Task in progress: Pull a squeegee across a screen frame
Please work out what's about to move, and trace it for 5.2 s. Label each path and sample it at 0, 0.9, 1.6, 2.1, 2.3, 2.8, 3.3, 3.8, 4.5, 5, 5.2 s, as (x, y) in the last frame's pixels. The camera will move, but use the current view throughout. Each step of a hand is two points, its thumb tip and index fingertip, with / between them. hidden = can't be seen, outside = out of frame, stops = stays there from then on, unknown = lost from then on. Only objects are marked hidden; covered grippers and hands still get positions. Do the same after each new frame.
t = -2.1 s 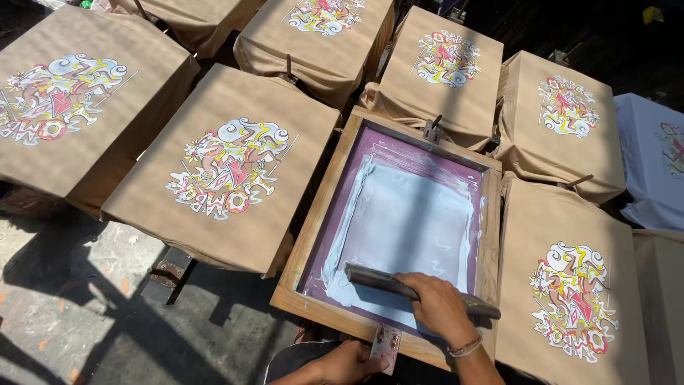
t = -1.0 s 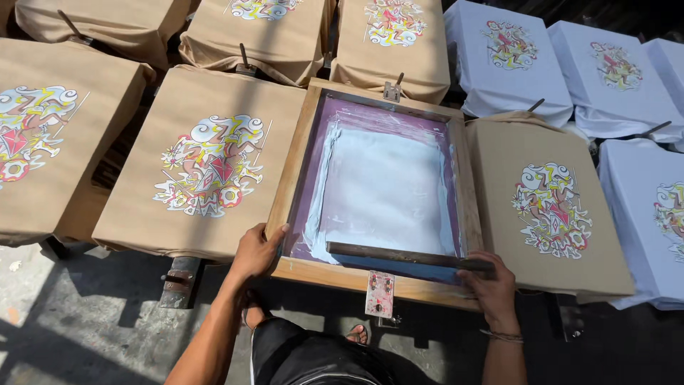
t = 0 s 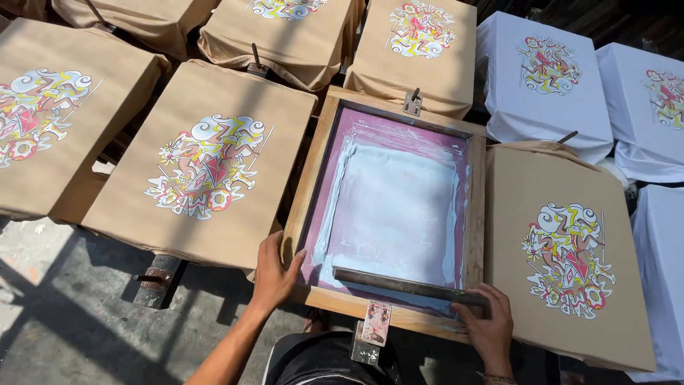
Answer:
wooden screen printing frame with purple mesh: (393, 207) (361, 264) (361, 264) (396, 221) (395, 218) (393, 210) (361, 205) (411, 210) (396, 218) (393, 213) (393, 213)
dark wooden squeegee: (410, 290) (386, 187) (390, 326) (414, 312) (412, 202) (416, 288) (382, 300) (436, 289) (420, 327) (409, 272) (417, 139)
left hand: (302, 254)/(283, 234) (335, 184)/(325, 167) (345, 329)/(334, 313) (395, 363)/outside (397, 363)/(377, 379) (373, 344)/(352, 361) (246, 252)/(244, 258) (322, 247)/(308, 258) (287, 281)/(270, 268) (354, 270)/(348, 250) (367, 141)/(363, 122)
right hand: (457, 304)/(470, 292) (426, 201)/(449, 187) (456, 345)/(460, 333) (401, 322)/(374, 295) (410, 206)/(383, 190) (420, 300)/(416, 282) (440, 322)/(454, 302) (487, 311)/(499, 297) (474, 347)/(490, 329) (455, 298)/(473, 271) (451, 166)/(477, 142)

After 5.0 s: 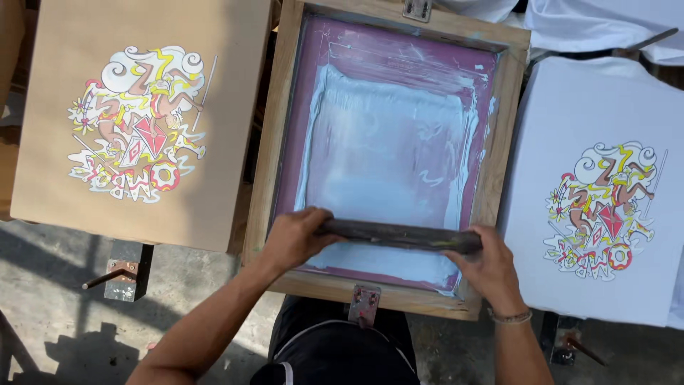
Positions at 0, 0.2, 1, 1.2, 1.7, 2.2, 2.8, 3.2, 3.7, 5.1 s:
wooden screen printing frame with purple mesh: (387, 152) (387, 152) (387, 152) (387, 152) (362, 172) (339, 181) (343, 164) (335, 185) (397, 179) (394, 147)
dark wooden squeegee: (398, 235) (411, 70) (384, 208) (374, 277) (358, 280) (341, 137) (369, 261) (367, 288) (418, 273) (423, 91)
left hand: (338, 240)/(330, 220) (346, 76)/(337, 51) (320, 201)/(314, 193) (291, 266)/(299, 263) (345, 345)/(324, 356) (317, 356)/(297, 375) (194, 236)/(189, 233) (169, 276)/(183, 269) (271, 247)/(266, 253) (364, 90)/(351, 68)
right hand: (446, 254)/(468, 229) (453, 102)/(490, 71) (439, 214)/(460, 213) (431, 286)/(448, 282) (354, 285)/(320, 258) (343, 150)/(310, 120) (421, 289)/(429, 269) (432, 317)/(442, 297) (482, 301)/(491, 286) (463, 112)/(500, 86)

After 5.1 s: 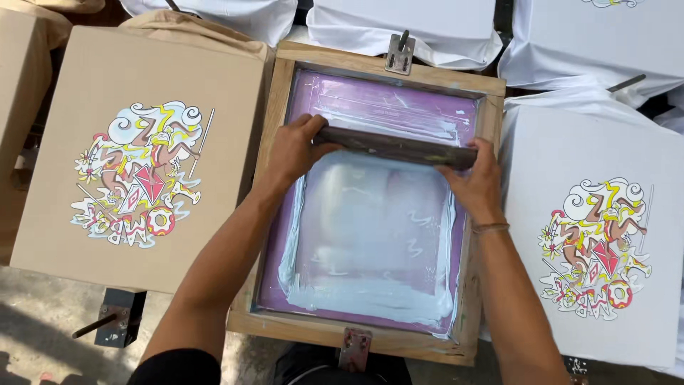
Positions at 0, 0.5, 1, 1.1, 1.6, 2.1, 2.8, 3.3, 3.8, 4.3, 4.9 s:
wooden screen printing frame with purple mesh: (372, 198) (372, 198) (355, 215) (361, 216) (358, 228) (353, 229) (497, 271) (472, 243) (460, 231) stops
dark wooden squeegee: (394, 148) (372, 261) (352, 336) (354, 340) (367, 207) (362, 361) outside (508, 360) (492, 354) (520, 239) (503, 197)
left hand: (338, 148)/(324, 129) (309, 255)/(304, 247) outside outside outside outside (372, 354)/(360, 345) (379, 348)/(357, 333) (376, 338)/(351, 328) (452, 237)/(448, 224) (445, 197)/(435, 183)
right hand: (436, 166)/(469, 142) (419, 268)/(446, 265) (371, 359)/(365, 338) (359, 356)/(326, 321) (377, 218)/(341, 193) outside/(417, 360) outside outside/(602, 370) (549, 376)/(565, 354) (556, 252)/(601, 240) (538, 209)/(580, 197)

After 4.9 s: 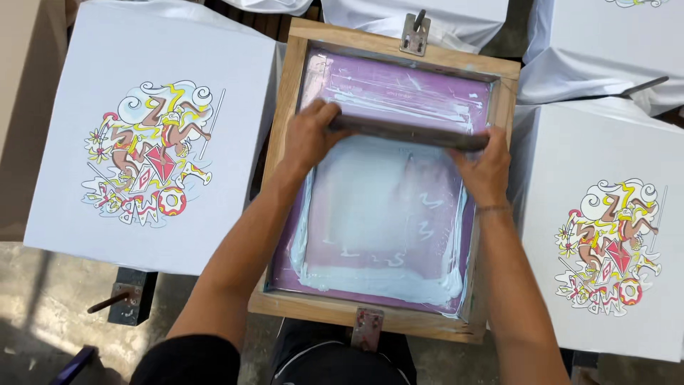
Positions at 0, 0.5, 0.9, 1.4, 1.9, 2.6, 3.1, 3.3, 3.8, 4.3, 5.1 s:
wooden screen printing frame with purple mesh: (385, 180) (385, 180) (383, 185) (378, 197) (358, 187) (389, 208) (385, 185) (385, 185) (379, 184) (381, 188) (383, 193)
dark wooden squeegee: (408, 133) (380, 307) (378, 326) (383, 186) (351, 320) (392, 322) (398, 302) (396, 308) (395, 311) (397, 312) (401, 313)
left hand: (352, 132)/(338, 116) (328, 310)/(314, 295) (361, 370)/(340, 381) (358, 373)/outside (220, 323)/(215, 300) (238, 282)/(236, 293) (276, 288)/(263, 292) (268, 285)/(264, 287) (332, 346)/(335, 338) (370, 362)/(368, 367) (377, 380)/(382, 353)
right hand: (447, 149)/(482, 133) (438, 316)/(453, 308) (377, 342)/(339, 304) (385, 200)/(348, 170) (412, 349)/(424, 327) (458, 355)/(474, 344) (455, 324)/(476, 307) (454, 329)/(476, 312) (460, 334)/(476, 317) stops

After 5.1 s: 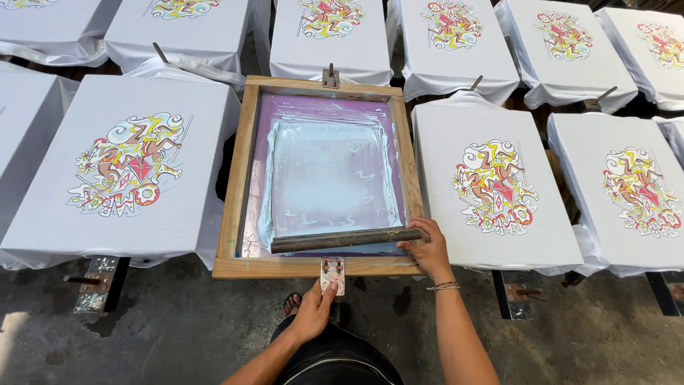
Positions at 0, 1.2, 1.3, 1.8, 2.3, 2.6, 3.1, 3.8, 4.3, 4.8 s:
wooden screen printing frame with purple mesh: (326, 173) (324, 176) (324, 175) (326, 171) (326, 171) (326, 171) (326, 171) (319, 169) (313, 172) (311, 173)
dark wooden squeegee: (348, 240) (346, 244) (345, 244) (346, 242) (335, 159) (327, 101) (332, 129) (326, 238) (324, 190) (328, 247)
left hand: (335, 284)/(339, 276) (330, 288)/(338, 284) (329, 288)/(335, 283) (312, 282)/(308, 273) (289, 167)/(281, 154) (290, 107)/(281, 92) (290, 135)/(282, 123) (315, 284)/(292, 295) (328, 291)/(315, 316) (314, 291)/(301, 314)
right hand: (398, 242)/(407, 229) (395, 248)/(404, 233) (394, 247)/(404, 233) (392, 244)/(400, 229) (373, 171)/(386, 149) (360, 113)/(373, 92) (367, 140)/(381, 125) (336, 251)/(336, 235) (323, 197)/(295, 184) (330, 257)/(307, 241)

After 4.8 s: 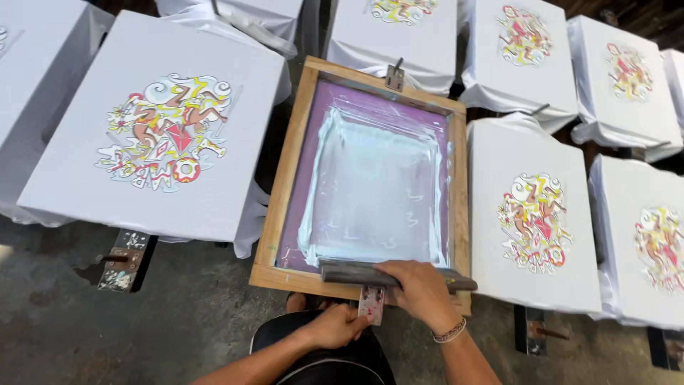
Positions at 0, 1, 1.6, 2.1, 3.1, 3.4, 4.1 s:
wooden screen printing frame with purple mesh: (374, 182) (440, 205) (418, 190) (405, 172) stops
dark wooden squeegee: (398, 277) (463, 292) (442, 280) (426, 267) (430, 153) (414, 112) (408, 216)
left hand: (372, 317)/(355, 338) (346, 243)/(334, 257) (344, 247)/(320, 250) (330, 225)/(310, 225) (382, 149)/(382, 139) (378, 112)/(371, 98) (360, 214)/(358, 200)
right hand: (398, 288)/(376, 266) (514, 307)/(525, 296) (482, 291)/(496, 277) (465, 276)/(479, 258) (457, 169)/(478, 154) (442, 132)/(463, 111) (450, 228)/(465, 222)

